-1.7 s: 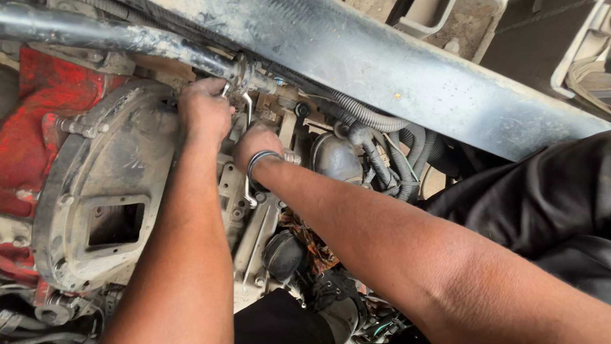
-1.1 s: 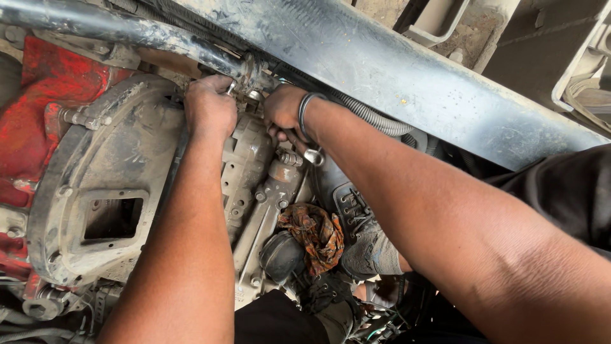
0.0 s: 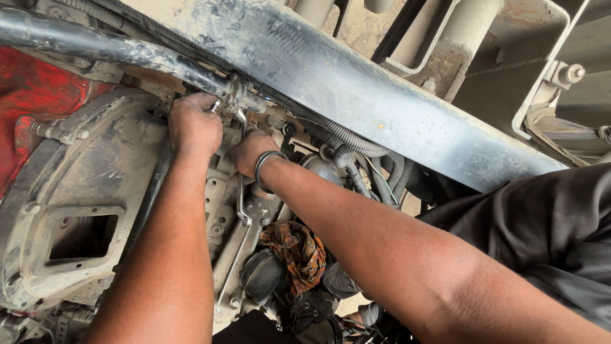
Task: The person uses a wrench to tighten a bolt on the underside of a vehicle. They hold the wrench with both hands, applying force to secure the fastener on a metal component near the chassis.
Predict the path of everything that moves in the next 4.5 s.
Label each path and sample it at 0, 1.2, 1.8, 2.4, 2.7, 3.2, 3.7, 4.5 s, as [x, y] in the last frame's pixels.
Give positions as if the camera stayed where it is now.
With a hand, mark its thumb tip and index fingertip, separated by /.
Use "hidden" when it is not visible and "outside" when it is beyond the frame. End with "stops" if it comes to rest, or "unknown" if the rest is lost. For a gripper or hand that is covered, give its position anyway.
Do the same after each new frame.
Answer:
long offset ring wrench: [242, 168] [266, 149] [239, 171] [242, 170] [233, 169] [268, 155] [246, 167] [236, 167]
left hand: [210, 116]/[211, 100] [210, 114]/[214, 98] [214, 116]/[218, 104] [213, 109]/[213, 97] [211, 113]/[214, 100] [209, 115]/[212, 99] [211, 117]/[214, 100] [223, 125]/[222, 101]
right hand: [229, 151]/[246, 154] [244, 130]/[245, 140] [238, 157]/[239, 160] [238, 177]/[240, 177] [233, 160]/[236, 161] [250, 144]/[253, 152] [231, 149]/[234, 158] [238, 159]/[242, 158]

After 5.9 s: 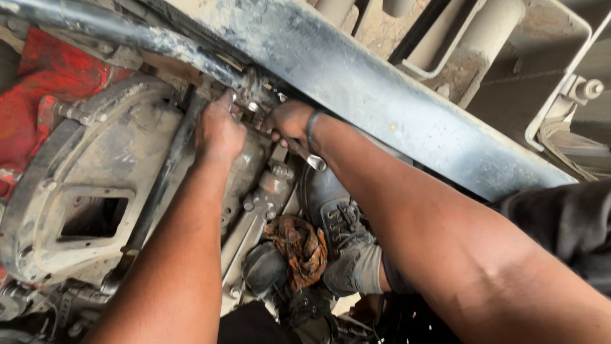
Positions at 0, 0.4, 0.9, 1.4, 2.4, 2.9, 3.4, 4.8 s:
long offset ring wrench: [285, 137] [273, 152] [281, 141] [264, 165] [258, 168] [241, 169] [255, 167] [238, 164]
left hand: [236, 126]/[232, 94] [232, 124]/[231, 99] [232, 125]/[236, 107] [230, 119]/[230, 97] [232, 119]/[234, 107] [233, 122]/[232, 98] [236, 111]/[231, 96] [234, 120]/[234, 109]
right hand: [264, 127]/[262, 132] [258, 139]/[256, 149] [259, 127]/[256, 137] [252, 162]/[260, 158] [253, 167]/[253, 160] [239, 156]/[245, 158] [245, 151]/[246, 163] [237, 159]/[252, 145]

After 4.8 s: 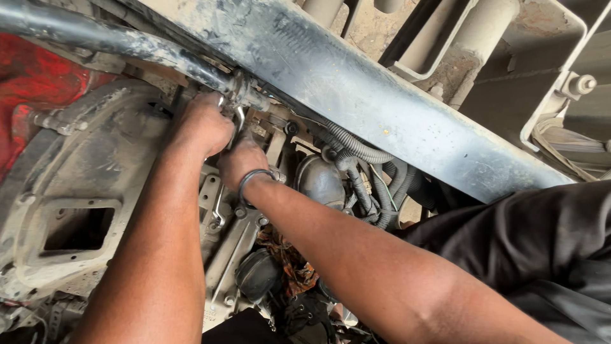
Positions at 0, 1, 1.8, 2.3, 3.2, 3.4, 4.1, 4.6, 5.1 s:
long offset ring wrench: [227, 166] [237, 163] [277, 144] [264, 152] [228, 162] [237, 161] [228, 162] [259, 144] [278, 138]
left hand: [221, 121]/[221, 109] [218, 122]/[215, 89] [227, 135]/[213, 90] [222, 141]/[207, 87] [222, 117]/[219, 106] [219, 119]/[217, 91] [225, 124]/[215, 90] [215, 131]/[212, 91] [221, 118]/[214, 86]
right hand: [227, 161]/[242, 146] [239, 135]/[238, 117] [262, 136]/[266, 139] [250, 137]/[252, 149] [232, 142]/[246, 124] [234, 138]/[241, 130] [228, 147]/[240, 123] [249, 127]/[243, 129] [256, 130]/[259, 136]

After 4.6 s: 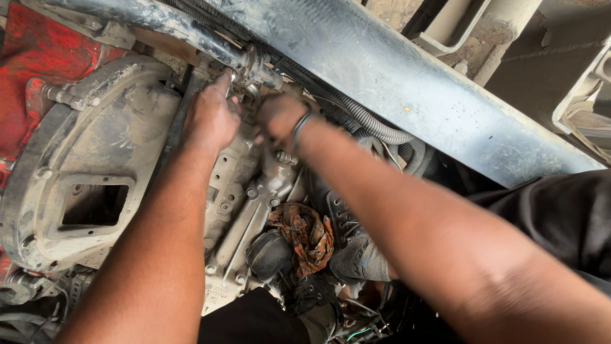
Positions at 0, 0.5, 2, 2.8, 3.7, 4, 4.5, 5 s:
long offset ring wrench: [270, 129] [290, 123] [283, 125] [270, 140] [283, 122] [287, 126] [283, 134] [270, 148]
left hand: [227, 114]/[224, 73] [232, 101]/[226, 66] [230, 111]/[223, 70] [235, 103]/[230, 72] [225, 113]/[226, 70] [226, 115]/[223, 72] [225, 108]/[230, 75] [229, 103]/[228, 78]
right hand: [260, 111]/[255, 113] [267, 115]/[270, 121] [263, 108]/[263, 115] [265, 136]/[269, 134] [262, 111]/[259, 113] [261, 114]/[264, 120] [261, 113]/[255, 117] [257, 133]/[253, 144]

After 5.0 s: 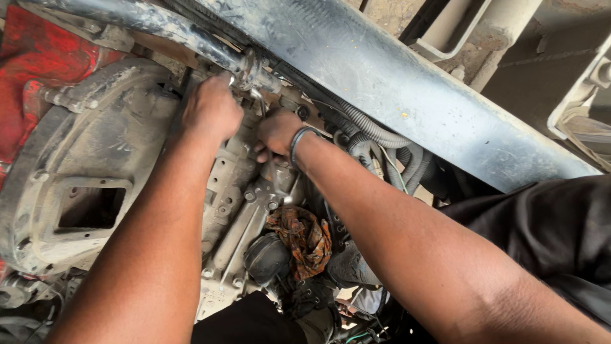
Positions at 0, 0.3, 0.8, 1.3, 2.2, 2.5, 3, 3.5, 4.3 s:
long offset ring wrench: [270, 148] [242, 148] [241, 148] [240, 145] [269, 138] [281, 139] [250, 148] [237, 145] [283, 123]
left hand: [229, 104]/[228, 79] [227, 105]/[230, 82] [232, 114]/[229, 73] [228, 115]/[219, 72] [229, 112]/[232, 76] [218, 105]/[230, 78] [227, 102]/[231, 74] [235, 111]/[229, 80] [217, 109]/[226, 78]
right hand: [257, 134]/[253, 145] [240, 142]/[249, 140] [236, 135]/[241, 119] [236, 137]/[248, 110] [258, 129]/[253, 132] [262, 132]/[263, 140] [249, 155]/[255, 141] [227, 148]/[243, 138] [265, 124]/[269, 130]

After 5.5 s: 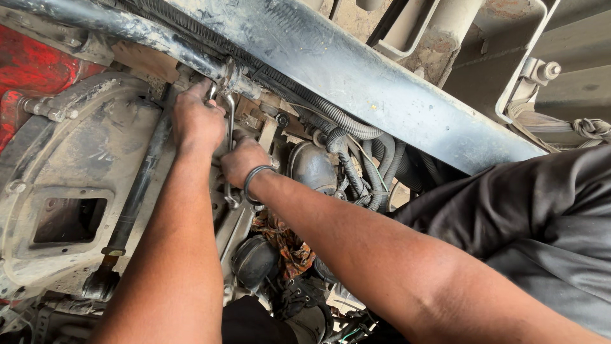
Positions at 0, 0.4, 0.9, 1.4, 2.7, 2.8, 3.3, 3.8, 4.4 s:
long offset ring wrench: [230, 150] [231, 150] [263, 129] [227, 151] [264, 129] [261, 130] [221, 151] stops
left hand: [213, 104]/[206, 80] [201, 100]/[204, 77] [201, 102]/[207, 77] [212, 102]/[209, 79] [204, 107]/[205, 84] [207, 103]/[206, 79] [211, 106]/[205, 82] [208, 107]/[202, 84] [213, 107]/[207, 89]
right hand: [226, 161]/[234, 135] [224, 153]/[227, 151] [253, 125]/[250, 133] [223, 154]/[226, 149] [250, 126]/[244, 136] [248, 126]/[243, 136] [222, 154]/[219, 162] [213, 157]/[212, 156] [214, 154]/[213, 151]

